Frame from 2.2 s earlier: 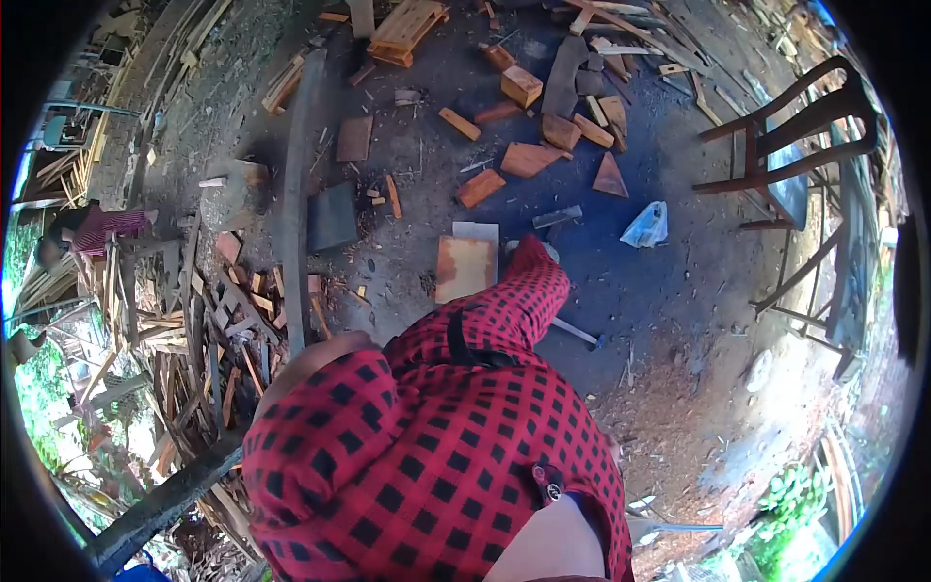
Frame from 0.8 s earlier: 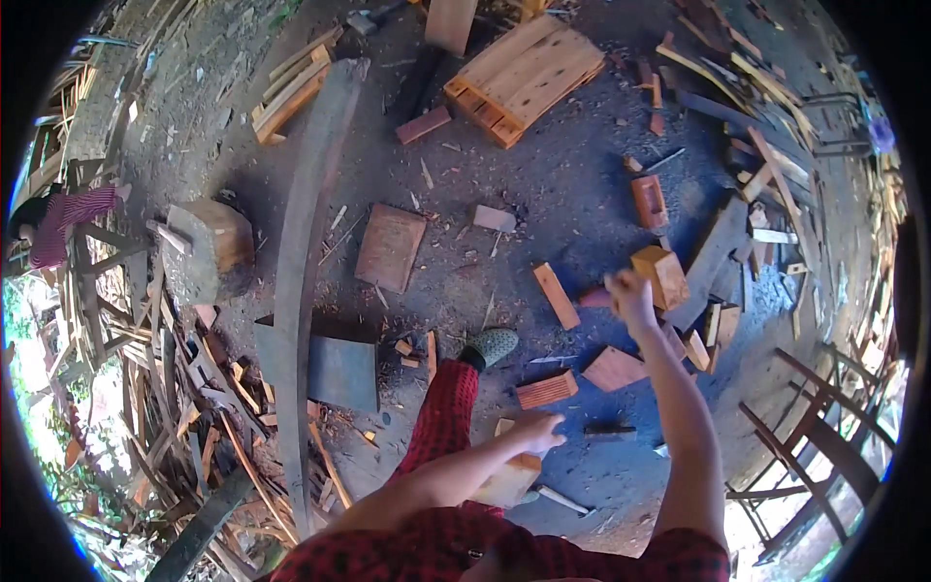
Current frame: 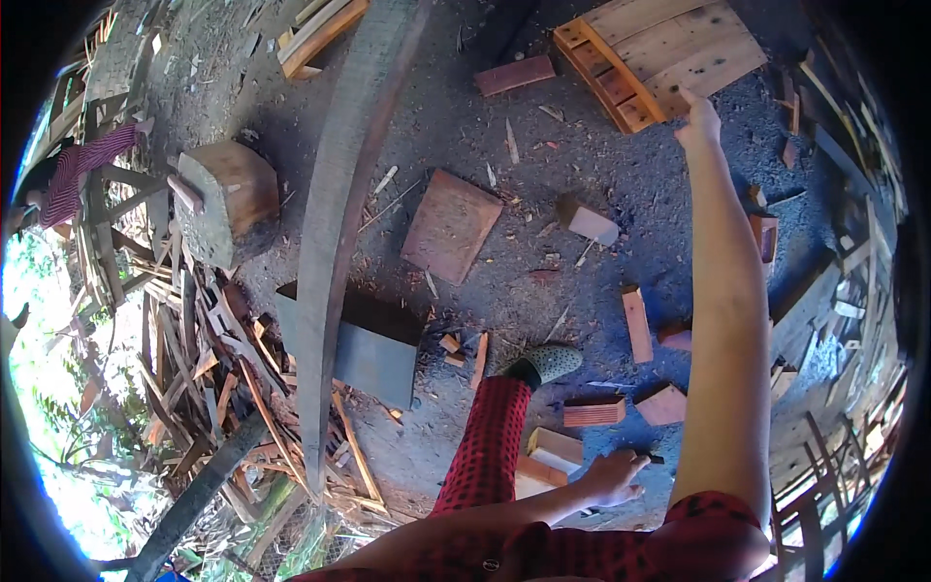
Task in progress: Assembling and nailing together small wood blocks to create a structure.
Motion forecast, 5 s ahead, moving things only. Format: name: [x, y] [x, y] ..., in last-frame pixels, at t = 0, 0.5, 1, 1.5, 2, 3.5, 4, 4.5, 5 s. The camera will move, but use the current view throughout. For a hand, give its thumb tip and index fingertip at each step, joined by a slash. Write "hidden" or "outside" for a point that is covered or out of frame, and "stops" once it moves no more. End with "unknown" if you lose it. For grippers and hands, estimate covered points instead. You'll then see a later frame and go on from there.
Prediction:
brown slatted wooden stool: [666, 52] [718, 195] [682, 498] [640, 488] [617, 457] [611, 442] [604, 441] [601, 450] [544, 457]
small square stool with stained top: [538, 477] [538, 477] [538, 477] [538, 477] [529, 481] [680, 398] [708, 373] stops
pale rectangular wooden stool: [556, 448] [556, 448] [556, 448] [556, 448] [556, 448] [556, 448] [531, 454] [536, 479] [568, 527]
left hand: [636, 488]/[644, 457] [621, 485]/[625, 463] [587, 455]/[579, 449] [587, 477]/[591, 455] [587, 453]/[592, 431] [575, 447]/[578, 430] [565, 437]/[570, 425] [564, 440]/[569, 429] [507, 457]/[512, 445]
right hand: [676, 81]/[688, 88] [733, 236]/[732, 214] [646, 527]/[655, 515] [626, 510]/[626, 492] [539, 487]/[545, 478] [683, 430]/[675, 417] [541, 465]/[545, 458] [535, 501]/[537, 496] [580, 554]/[574, 534]

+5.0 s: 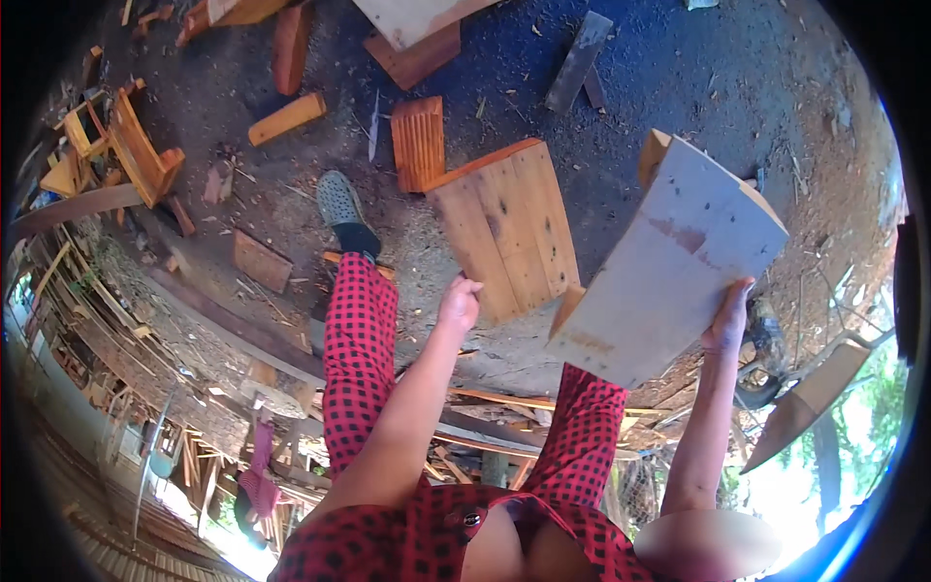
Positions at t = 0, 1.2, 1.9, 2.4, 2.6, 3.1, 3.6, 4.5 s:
brown slatted wooden stool: [506, 233] [540, 240] stops
pale rectangular wooden stool: [669, 262] [508, 272] [501, 283] [498, 284] [493, 284] [521, 290] stops
left hand: [475, 284]/[477, 266] [470, 227]/[457, 190] [466, 243]/[454, 213] [477, 244]/[464, 205] [466, 246]/[451, 213] [518, 273]/[530, 221] [451, 416]/[447, 365] [424, 123]/[434, 154]
right hand: [748, 279]/[723, 252] [561, 269]/[586, 264] [582, 295]/[568, 289] [567, 305]/[558, 299] [566, 300]/[559, 293] [521, 279]/[543, 261] [553, 340]/[559, 303] [736, 313]/[743, 283]

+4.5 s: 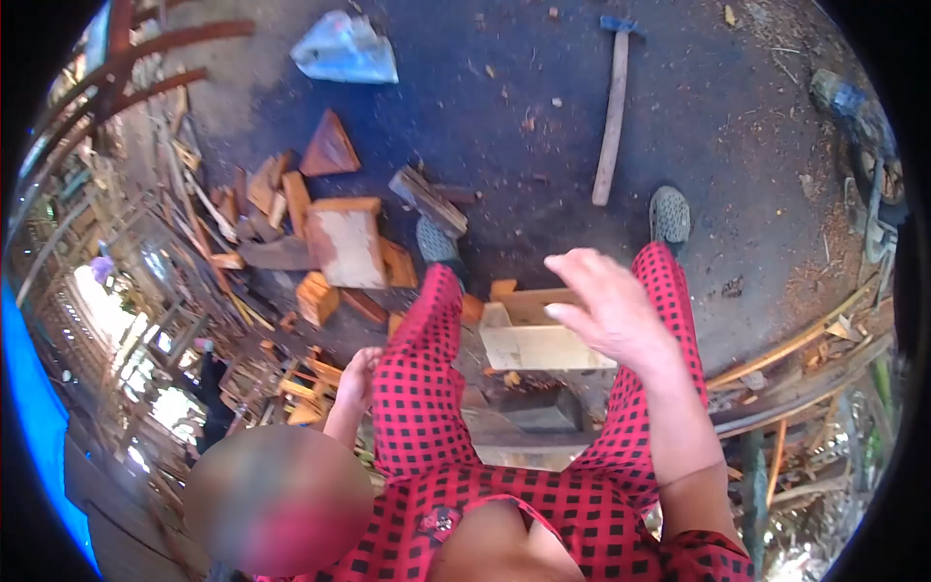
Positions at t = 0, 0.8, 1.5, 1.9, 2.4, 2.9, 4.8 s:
small square stool with stained top: [348, 242] [348, 242] [348, 242] [341, 241] [314, 257] [233, 271] hidden
left hand: [369, 356]/[380, 361] [443, 253]/[454, 264] [437, 263]/[455, 273] [362, 240]/[382, 216] [313, 275]/[316, 262] [224, 309]/[221, 292] [364, 252]/[347, 203]
right hand: [559, 300]/[558, 255] [641, 245]/[647, 184] [567, 284]/[545, 247] [552, 247]/[538, 211] [579, 334]/[589, 304] [608, 388]/[622, 376] unknown

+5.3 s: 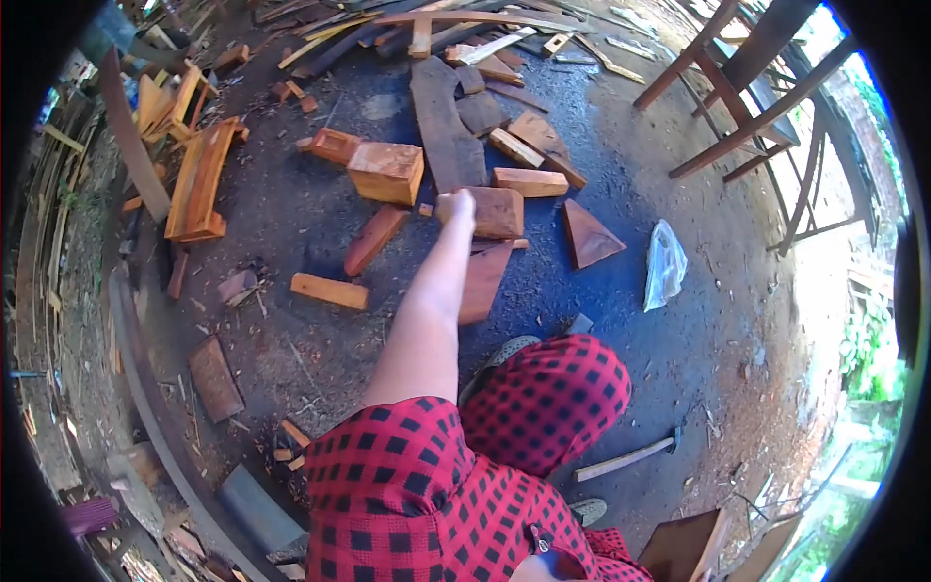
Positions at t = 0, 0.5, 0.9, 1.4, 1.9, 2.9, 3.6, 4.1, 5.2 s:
small square stool with stained top: hidden hidden hidden hidden hidden [687, 523] [699, 541] [693, 563] [699, 554]
long dark curved plank: [445, 125] [445, 125] [443, 116] [451, 113] [451, 113] [476, 114] [707, 358] [686, 441] [643, 361]
left hand: [465, 191]/[458, 195] [439, 179]/[419, 203] [462, 169]/[438, 184] [502, 161]/[453, 139] [489, 164]/[442, 142] [468, 77]/[483, 104] [710, 267]/[697, 324] [707, 442]/[667, 419] [624, 429]/[607, 390]

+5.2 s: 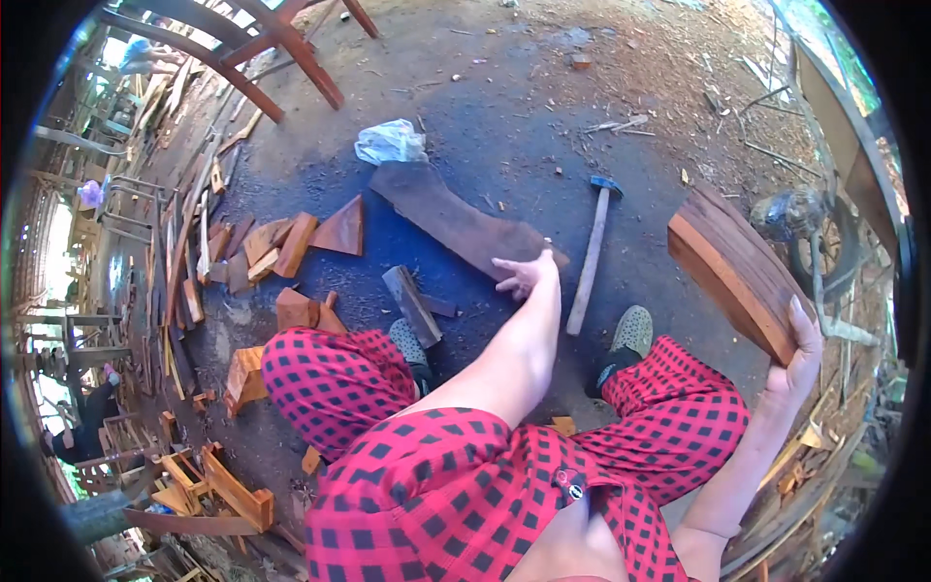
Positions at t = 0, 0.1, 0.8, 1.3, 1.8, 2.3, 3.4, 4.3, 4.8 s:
small square stool with stained top: [738, 275] [734, 272] [723, 277] [712, 262] [554, 218] [496, 219] [467, 240] [450, 243] [450, 243]
long dark curved plank: [463, 223] [481, 221] [484, 226] [478, 240] [474, 240] [428, 234] [412, 232] stops
translucent plastic bag: [390, 143] [390, 143] [390, 143] [390, 143] [390, 143] [390, 143] [390, 143] [399, 147] [345, 207]
left hand: [555, 258]/[498, 263] [546, 233]/[499, 243] [408, 186]/[385, 171] [403, 229]/[375, 210] [397, 233]/[372, 219] [385, 239]/[374, 235] [401, 234]/[392, 242] [393, 133]/[395, 133] [319, 186]/[321, 185]
right hand: [797, 307]/[799, 293] [792, 297]/[792, 283] [784, 290]/[783, 279] [770, 276]/[772, 263] [634, 218]/[627, 212] [574, 223]/[564, 219] [446, 292]/[463, 273] [534, 309]/[538, 284] [518, 329]/[516, 302]

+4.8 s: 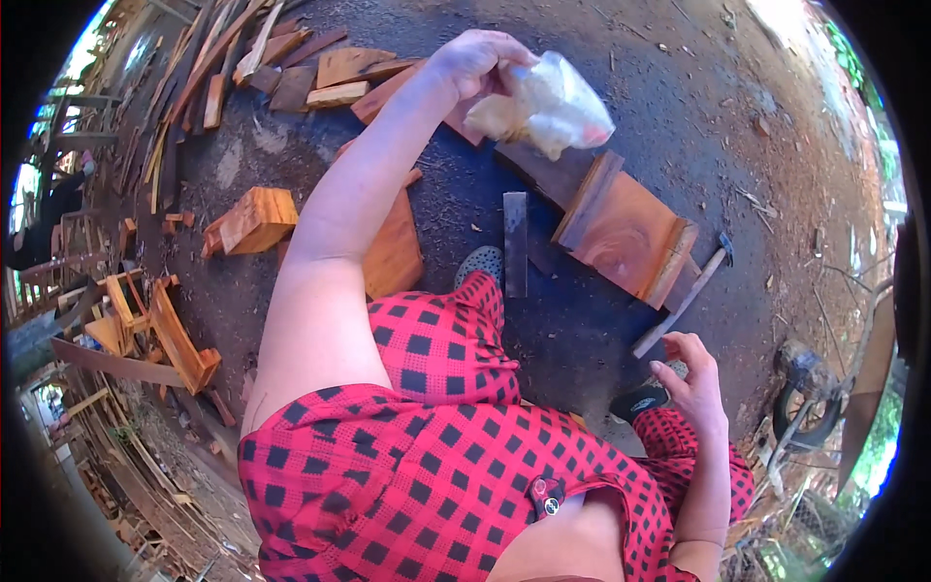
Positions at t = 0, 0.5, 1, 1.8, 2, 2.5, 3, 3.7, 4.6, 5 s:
translucent plastic bag: [550, 106] [463, 176] [380, 212] [373, 266] [377, 269] [365, 268] [342, 266] [367, 239] [372, 250] [370, 253]
left hand: [533, 57]/[533, 56] [438, 176]/[439, 163] [367, 220]/[368, 201] [392, 309]/[382, 296] [399, 313]/[390, 291] [344, 300]/[338, 313] [316, 310]/[305, 317] [376, 254]/[366, 232] [376, 268]/[375, 256] [363, 264]/[366, 261]
right hand: [659, 367]/[670, 341] [648, 353]/[654, 327] [639, 350]/[639, 327] [428, 247]/[425, 224] [391, 257]/[389, 224] [390, 231]/[401, 219] [382, 236]/[363, 206] [395, 244]/[382, 208] [397, 264]/[383, 219] [397, 271]/[383, 231]

